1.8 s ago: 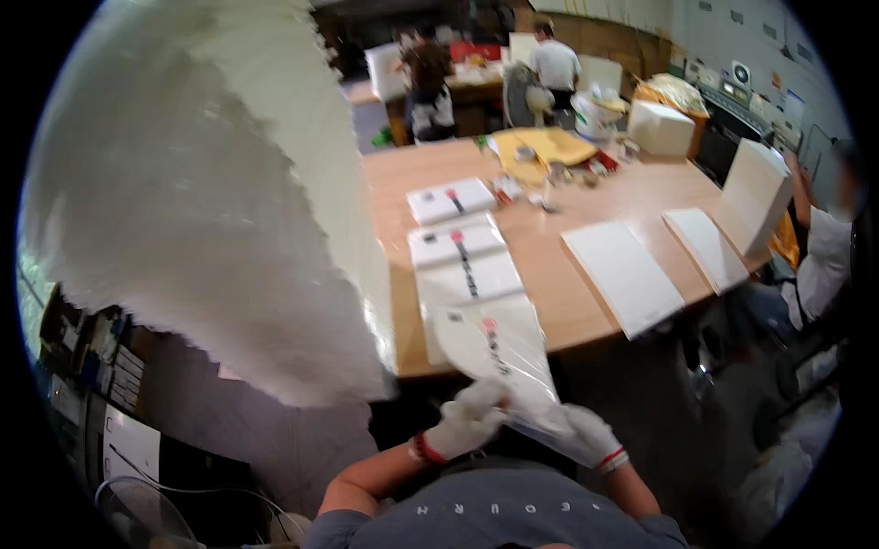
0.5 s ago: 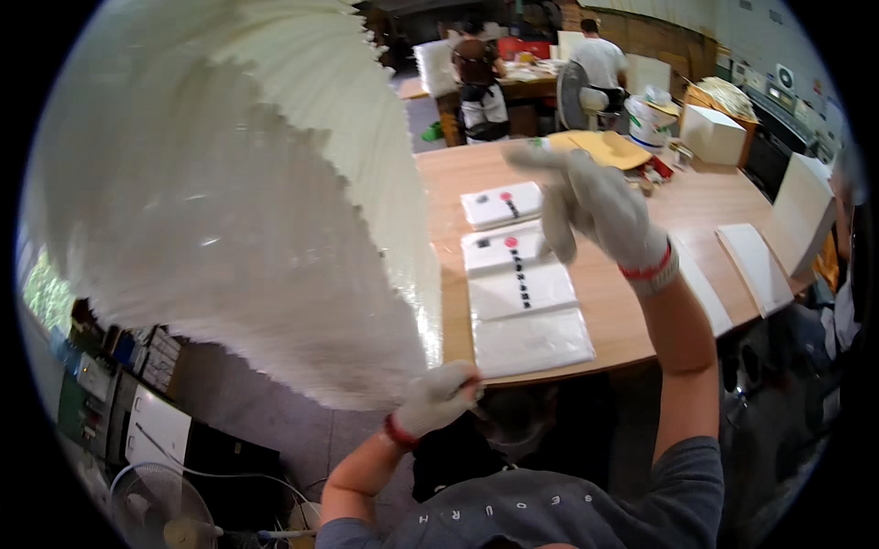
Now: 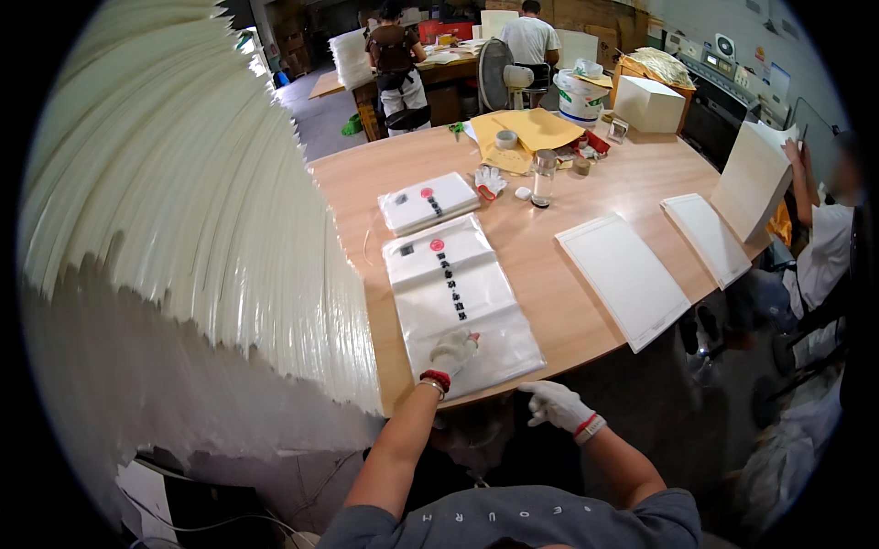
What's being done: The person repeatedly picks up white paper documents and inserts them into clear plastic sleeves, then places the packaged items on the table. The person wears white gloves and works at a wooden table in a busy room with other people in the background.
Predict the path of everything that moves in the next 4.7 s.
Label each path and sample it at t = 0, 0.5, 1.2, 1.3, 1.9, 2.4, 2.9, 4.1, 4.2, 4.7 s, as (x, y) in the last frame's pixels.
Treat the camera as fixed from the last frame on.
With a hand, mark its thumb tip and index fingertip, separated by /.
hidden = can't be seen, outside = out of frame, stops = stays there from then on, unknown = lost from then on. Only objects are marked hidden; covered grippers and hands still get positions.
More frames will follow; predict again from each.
clear printed plastic sleeve: (457, 305) (456, 297) (468, 305) (466, 308) (466, 308) (466, 308) (461, 306) (481, 346) (482, 348) (492, 416)
white paper document: (622, 279) (622, 279) (633, 274) (630, 274) (607, 369) (601, 359) (536, 363) (489, 412) (490, 408) (489, 427)
left hand: (476, 336)/(468, 343) (449, 300)/(449, 294) (478, 339)/(468, 308) (475, 354)/(466, 327) (564, 399)/(566, 391) (545, 386)/(532, 347) (513, 314)/(513, 295) (434, 404)/(429, 395) (435, 409)/(431, 401) (446, 501)/(444, 497)
right hand: (530, 384)/(526, 395) (513, 341)/(520, 328) (626, 352)/(634, 325) (629, 351)/(638, 320) (630, 385)/(619, 383) (590, 386)/(593, 373) (565, 399)/(572, 389) (543, 390)/(551, 359) (544, 397)/(553, 364) (560, 478)/(554, 461)

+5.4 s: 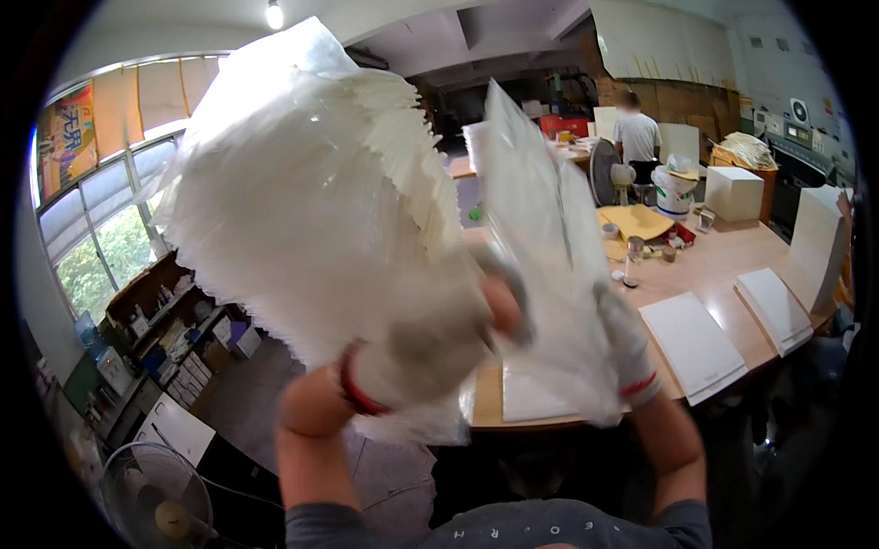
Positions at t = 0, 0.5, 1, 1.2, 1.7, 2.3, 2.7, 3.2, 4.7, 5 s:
clear printed plastic sleeve: (549, 261) (261, 69) hidden hidden hidden hidden hidden hidden hidden hidden
white paper document: (547, 240) (263, 72) hidden hidden hidden hidden hidden hidden hidden hidden
clear printed plastic sleeve: (532, 398) (532, 398) (532, 398) (537, 326) (555, 323) (556, 330) (561, 349) (561, 349) (559, 359) (556, 372)
white paper document: (692, 344) (692, 344) (692, 344) (692, 344) (692, 344) (692, 344) (687, 337) (680, 361) (554, 425) (555, 427)
left hand: (497, 331)/(497, 330) (135, 134)/(147, 129) (516, 413)/(520, 408) (559, 394)/(554, 392) (543, 362)/(543, 367) (569, 346)/(565, 329) (548, 374)/(543, 346) (624, 411)/(633, 415) (551, 415)/(558, 400) (517, 409)/(516, 395)
right hand: (602, 305)/(586, 287) (349, 52)/(368, 97) (560, 296)/(544, 289) (606, 387)/(597, 387) (560, 376)/(564, 381) (552, 392)/(551, 386) (688, 395)/(697, 370) (663, 403)/(665, 399) (595, 394)/(610, 386) (597, 409)/(614, 386)

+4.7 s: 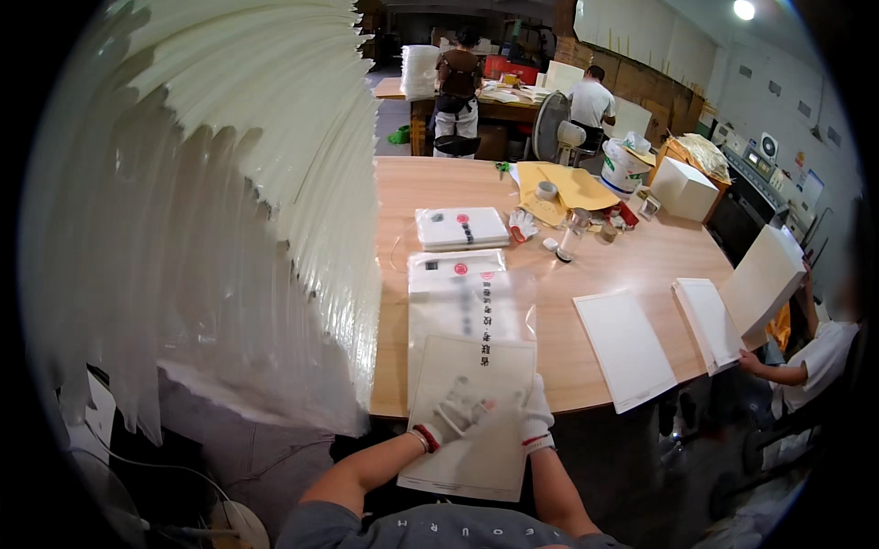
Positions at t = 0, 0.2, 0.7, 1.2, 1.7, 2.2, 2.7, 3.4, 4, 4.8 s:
clear printed plastic sleeve: (478, 336) (472, 349) (472, 435) (482, 448) (554, 276) hidden hidden hidden hidden hidden
white paper document: (470, 416) (470, 415) (475, 432) (496, 480) (631, 292) hidden hidden hidden hidden hidden
clear printed plastic sleeve: (446, 281) (446, 281) (446, 281) (446, 281) (446, 281) (446, 281) (446, 281) (465, 330) (474, 325) (471, 336)
left hand: (465, 402)/(475, 387) (426, 390)/(425, 372) (408, 513)/(402, 509) (461, 492)/(458, 491) outside unknown
right hand: (518, 387)/(535, 378) (516, 398)/(537, 374) (503, 528)/(507, 501) (578, 479)/(568, 473) (582, 352)/(566, 318) unknown

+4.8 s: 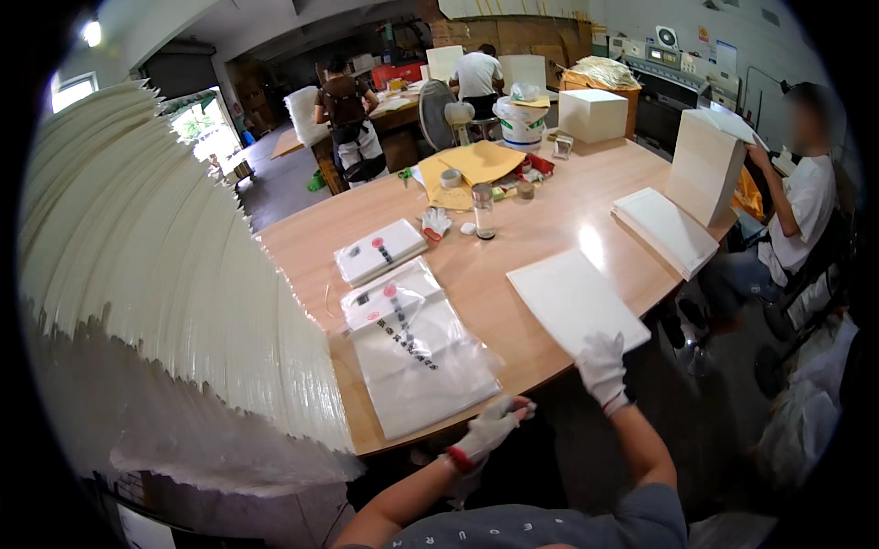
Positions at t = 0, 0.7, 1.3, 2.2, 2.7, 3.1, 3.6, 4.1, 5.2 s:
clear printed plastic sleeve: (416, 351) (416, 351) (405, 347) (432, 360) (436, 382) (463, 443) (447, 447) (155, 243) hidden
white paper document: (577, 305) (531, 391) (464, 398) (423, 424) (425, 441) (419, 458) (404, 538) (150, 194) hidden
left hand: (516, 414)/(522, 404) (533, 456)/(525, 418) (427, 334)/(432, 323) (469, 410)/(469, 389) (401, 438)/(385, 425) (424, 532)/(421, 528) (429, 509)/(432, 507) unknown
right hand: (579, 362)/(582, 359) (535, 417)/(534, 406) (546, 426)/(543, 417) (491, 383)/(508, 358) (500, 406)/(511, 372) (530, 506)/(526, 479) (545, 469)/(536, 458) (354, 244)/(332, 209) (117, 67)/(108, 93)

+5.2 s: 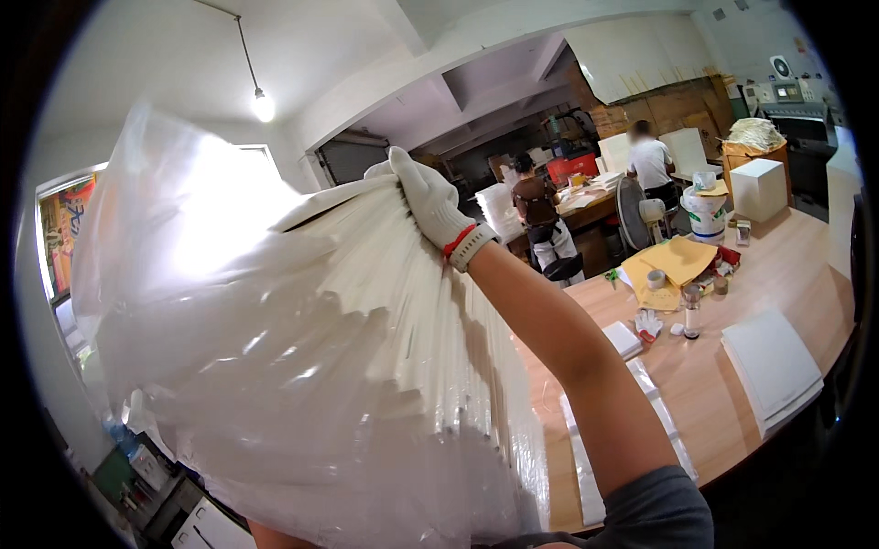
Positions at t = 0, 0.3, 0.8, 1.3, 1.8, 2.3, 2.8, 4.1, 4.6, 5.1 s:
clear printed plastic sleeve: (233, 192) (214, 182) hidden hidden hidden hidden hidden hidden hidden hidden
white paper document: (268, 199) (243, 188) hidden hidden hidden hidden hidden hidden hidden hidden
tall stack of sleeved documents: (343, 371) (343, 371) (343, 394) (341, 397) (360, 396) (353, 365) (359, 358) (334, 357) (355, 358) (384, 363)
left hand: (169, 385)/(183, 348) (161, 420)/(171, 381) (198, 409)/(197, 376) (287, 401)/(240, 358) (372, 453)/(343, 418) outside (461, 539)/(456, 528) (519, 510)/(516, 503) (508, 529)/(509, 523) (502, 544)/(509, 538)
right hand: (394, 151)/(369, 173) (387, 145)/(367, 168) (304, 163)/(281, 178) (309, 161)/(305, 174) (340, 372)/(304, 341) outside outside/(543, 548) outside outside (510, 533)/(504, 536)

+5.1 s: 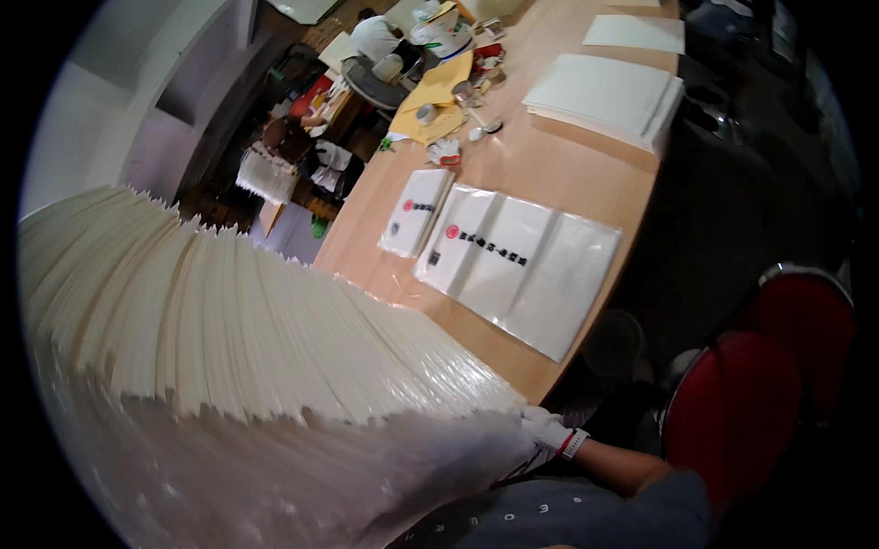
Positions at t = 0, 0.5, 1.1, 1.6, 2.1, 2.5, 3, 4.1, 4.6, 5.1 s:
tall stack of sleeved documents: (240, 377) (231, 375) (231, 356) (220, 339) (229, 292) (252, 280) (287, 273) (324, 199) (330, 198) (321, 204)
left hand: (517, 429)/(516, 417) (511, 428)/(512, 417) (500, 403)/(502, 394) (436, 381)/(440, 373) (385, 368)/(389, 361) (364, 342)/(369, 336) (347, 314)/(353, 309) (355, 274)/(358, 273) (354, 269)/(355, 270) (345, 288)/(341, 291)
right hand: (510, 414)/(510, 419) (493, 419)/(497, 409) (480, 410)/(479, 404) (460, 393)/(458, 388) (427, 347)/(424, 341) (405, 312)/(401, 308) (386, 276)/(379, 270) (376, 239)/(377, 230) (370, 250)/(370, 241) (370, 251)/(369, 240)

